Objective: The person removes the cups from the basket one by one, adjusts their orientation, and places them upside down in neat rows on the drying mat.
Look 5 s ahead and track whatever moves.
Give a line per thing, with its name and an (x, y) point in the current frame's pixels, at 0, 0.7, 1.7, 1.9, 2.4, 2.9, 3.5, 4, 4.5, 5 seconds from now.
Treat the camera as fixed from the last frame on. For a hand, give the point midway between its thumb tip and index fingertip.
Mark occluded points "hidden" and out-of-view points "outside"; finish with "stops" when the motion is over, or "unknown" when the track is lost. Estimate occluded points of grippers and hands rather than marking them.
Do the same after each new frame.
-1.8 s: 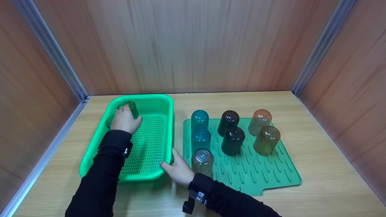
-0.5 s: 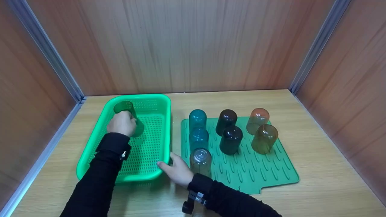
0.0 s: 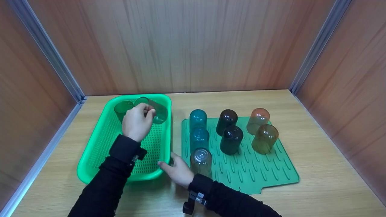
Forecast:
translucent pink cup: (151, 110) (178, 121) (182, 125) (180, 123) (183, 124) (195, 125) (203, 128) (219, 124) (228, 128) (237, 140)
left hand: (151, 110) (170, 122) (170, 128) (167, 128) (169, 129) (182, 134) (190, 134) (196, 148) (193, 168) (189, 173)
right hand: (156, 156) (156, 156) (158, 152) (163, 146) (190, 121) (205, 119) (213, 122) (228, 117) (234, 121) (236, 133)

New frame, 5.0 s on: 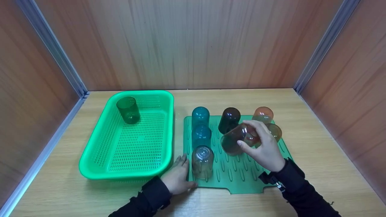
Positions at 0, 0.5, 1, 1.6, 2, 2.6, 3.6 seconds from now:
translucent pink cup: (240, 139) (238, 159) stops
left hand: (190, 171) (190, 171) (190, 170) (192, 166) (192, 155) (172, 112) (157, 97)
right hand: (239, 132) (230, 151) (227, 155) (227, 153) (223, 147) (192, 145) (167, 151)

